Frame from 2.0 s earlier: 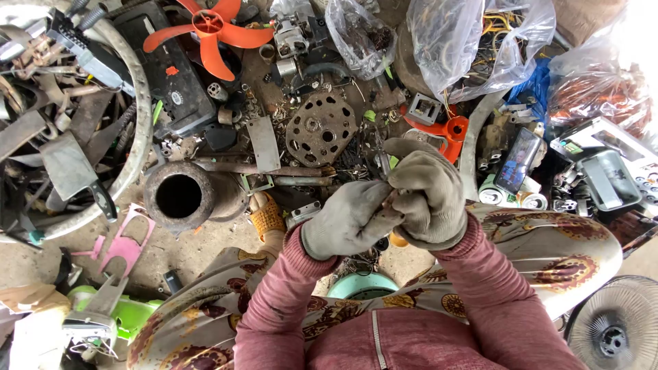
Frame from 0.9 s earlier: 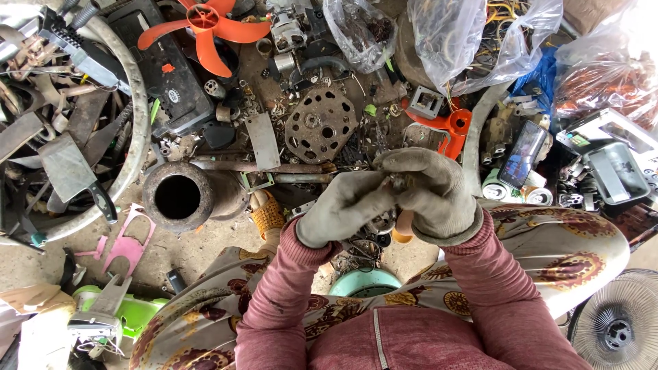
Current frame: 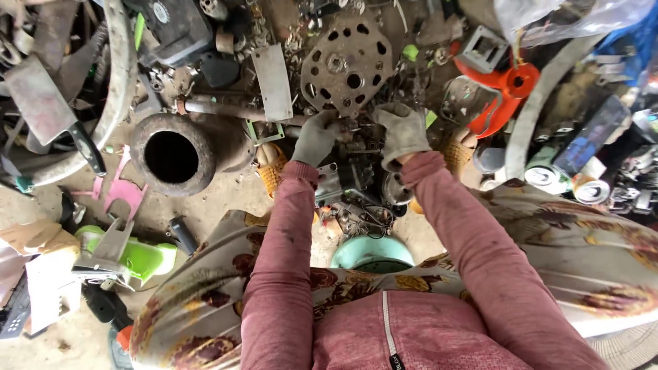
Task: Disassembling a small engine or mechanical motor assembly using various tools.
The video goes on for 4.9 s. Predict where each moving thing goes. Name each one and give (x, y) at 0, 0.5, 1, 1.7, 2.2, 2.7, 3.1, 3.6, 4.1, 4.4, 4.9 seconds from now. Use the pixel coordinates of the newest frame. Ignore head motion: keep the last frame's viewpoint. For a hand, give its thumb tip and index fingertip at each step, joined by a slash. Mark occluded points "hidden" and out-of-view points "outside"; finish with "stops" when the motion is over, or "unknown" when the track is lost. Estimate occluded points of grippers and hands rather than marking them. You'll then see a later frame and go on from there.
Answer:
small copper and metal part: (344, 122) (329, 109) (324, 117) (358, 116) (341, 113) (339, 114) (332, 117) (331, 121) (330, 116) (330, 113) (341, 116)
metal-handled hammer: (419, 92) (419, 92) (420, 102) (397, 120) (401, 118) (379, 122) (445, 74) (402, 119) (391, 130) (512, 63) (401, 111)
left hand: (340, 126)/(338, 111) (330, 116)/(319, 107) (330, 120)/(327, 118) (359, 119)/(363, 118) (342, 117)/(339, 116) (342, 118)/(340, 118) (336, 116)/(336, 116) (330, 121)/(330, 122) (330, 129)/(329, 120) (324, 114)/(324, 113) (338, 108)/(333, 96)
right hand: (377, 114)/(377, 110) (367, 100)/(369, 96) (420, 125)/(428, 121) (388, 150)/(395, 141) (390, 151)/(398, 141) (382, 154)/(396, 142) (415, 116)/(434, 92) (399, 146)/(406, 130) (395, 151)/(396, 135) (456, 93)/(482, 68) (396, 139)/(401, 133)

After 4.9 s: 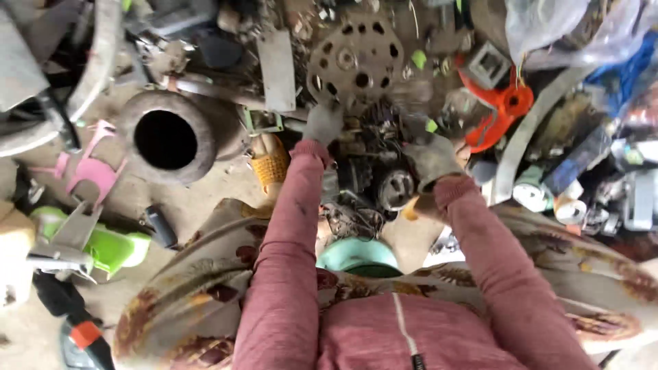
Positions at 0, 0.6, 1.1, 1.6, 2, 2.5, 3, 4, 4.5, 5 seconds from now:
small copper and metal part: (361, 119) (422, 137) (480, 189) (494, 222) (492, 245) (510, 268) (507, 272) (482, 259) (497, 270) (473, 271)
metal-handled hammer: (414, 121) hidden hidden (615, 203) stops
left hand: (348, 108)/(343, 95) (403, 155)/(415, 117) (444, 191)/(468, 162) (480, 245)/(486, 238) (466, 247)/(466, 231) (488, 239)/(515, 243) (478, 244)/(515, 237) (447, 246)/(437, 233) (456, 245)/(492, 224) (444, 236)/(461, 241)
right hand: (403, 148)/(407, 142) (475, 121)/(454, 80) (496, 209)/(521, 192) (486, 234)/(533, 236) (469, 285)/(552, 248) (476, 297)/(557, 279) (477, 295)/(555, 274) (521, 299)/(552, 286) (470, 298)/(535, 272) (467, 314)/(525, 298)

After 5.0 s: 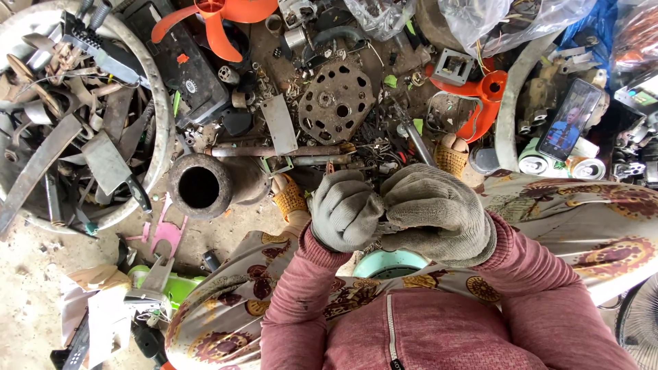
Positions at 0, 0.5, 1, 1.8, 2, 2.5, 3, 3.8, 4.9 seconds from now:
small copper and metal part: (385, 219) (393, 203) (395, 202) (400, 195) (400, 181) (324, 171) (324, 149) (333, 154) (334, 148)
metal-handled hammer: (413, 135) (413, 135) (413, 135) (413, 135) (413, 135) (413, 135) (413, 135) (361, 104) (335, 75)
left hand: (377, 204)/(376, 201) (391, 202)/(384, 182) (389, 206)/(383, 196) (388, 203)/(399, 206) (374, 181)/(401, 193) (320, 176)/(335, 158) (311, 140)/(327, 138) (343, 158)/(345, 159) (329, 147)/(339, 147)
right hand: (385, 251)/(392, 218) (391, 231)/(394, 186) (392, 237)/(394, 184) (401, 193)/(394, 176) (445, 169)/(397, 169) (458, 113)/(451, 109) (429, 159)/(437, 154) (421, 159)/(437, 151) (415, 151)/(420, 146)

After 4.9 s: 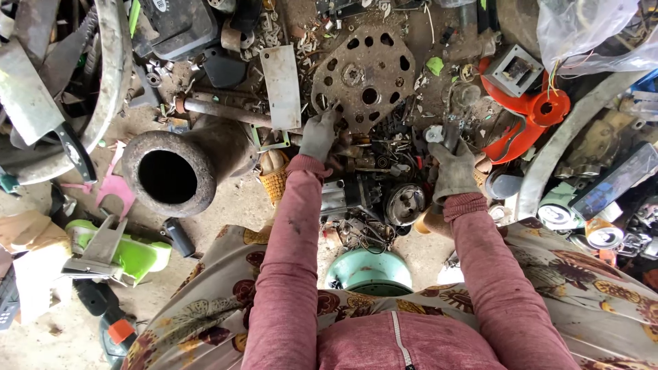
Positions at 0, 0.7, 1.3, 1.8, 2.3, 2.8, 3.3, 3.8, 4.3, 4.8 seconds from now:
small copper and metal part: (334, 110) (335, 109) (326, 118) (318, 124) (331, 121) (326, 118) (320, 114) (313, 116) stops
metal-handled hammer: (455, 121) (339, 129) (328, 124) (247, 147) (317, 134) (303, 171) (536, 132) (366, 84) (342, 158) (579, 145)
left hand: (329, 109)/(339, 110) (336, 119)/(341, 120) (333, 131)/(335, 120) (327, 127)/(324, 133) (326, 127)/(330, 130) (326, 135)/(326, 125) (320, 122)/(319, 122) (313, 122)/(313, 120) stops
right hand: (431, 146)/(437, 139) (370, 161)/(378, 152) (362, 144)/(378, 136) (368, 143)/(373, 123) (365, 135)/(370, 124) (354, 163)/(364, 157) (391, 138)/(386, 121) (415, 106)/(398, 108) (366, 157)/(370, 149) (461, 121)/(458, 114)

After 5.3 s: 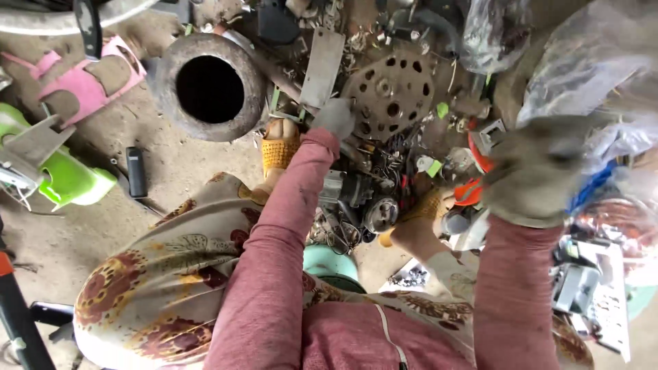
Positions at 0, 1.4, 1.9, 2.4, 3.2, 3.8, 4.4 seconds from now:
small copper and metal part: hidden (476, 140) (560, 266) (587, 328) (542, 284) (391, 117) (366, 110)
metal-handled hammer: (596, 134) (570, 193) stops
left hand: (353, 115)/(348, 114) (453, 146)/(479, 130) (549, 290)/(559, 256) (547, 326)/(644, 333) (558, 312)/(543, 277) (386, 115)/(390, 116) (362, 112)/(370, 116)
right hand: (535, 144)/(522, 128) (480, 160)/(485, 166) (573, 277)/outside (524, 331)/outside (541, 293)/(609, 281) (418, 123)/(411, 116) (437, 156)/(446, 151)

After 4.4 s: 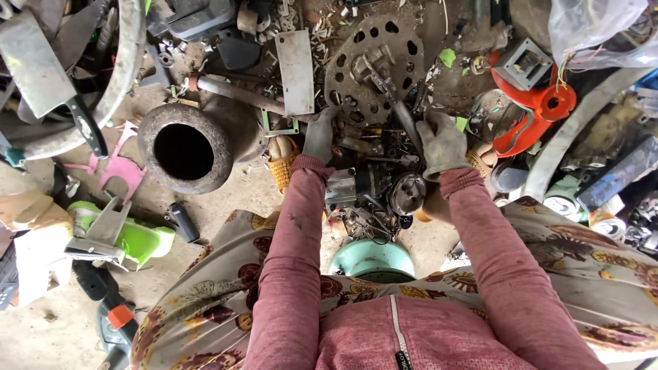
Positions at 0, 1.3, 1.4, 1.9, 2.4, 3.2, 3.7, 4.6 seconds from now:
small copper and metal part: (335, 105) (328, 104) (329, 106) (321, 98) (328, 100) (337, 92) (347, 84) (446, 336)
metal-handled hammer: (396, 103) (365, 126) (364, 127) (381, 124) (525, 149) (366, 116) (428, 107) hidden
left hand: (332, 109)/(342, 108) (328, 104)/(332, 106) (329, 106)/(332, 108) (314, 100)/(327, 109) (321, 97)/(319, 103) (279, 112)/(310, 81) (328, 94)/(337, 74) (433, 342)/(444, 294)
right hand: (418, 125)/(430, 115) (367, 161)/(374, 150) (366, 159)/(374, 149) (377, 147)/(379, 136) (386, 132)/(394, 122) (383, 146)/(387, 140) (421, 131)/(435, 133) (449, 360)/outside

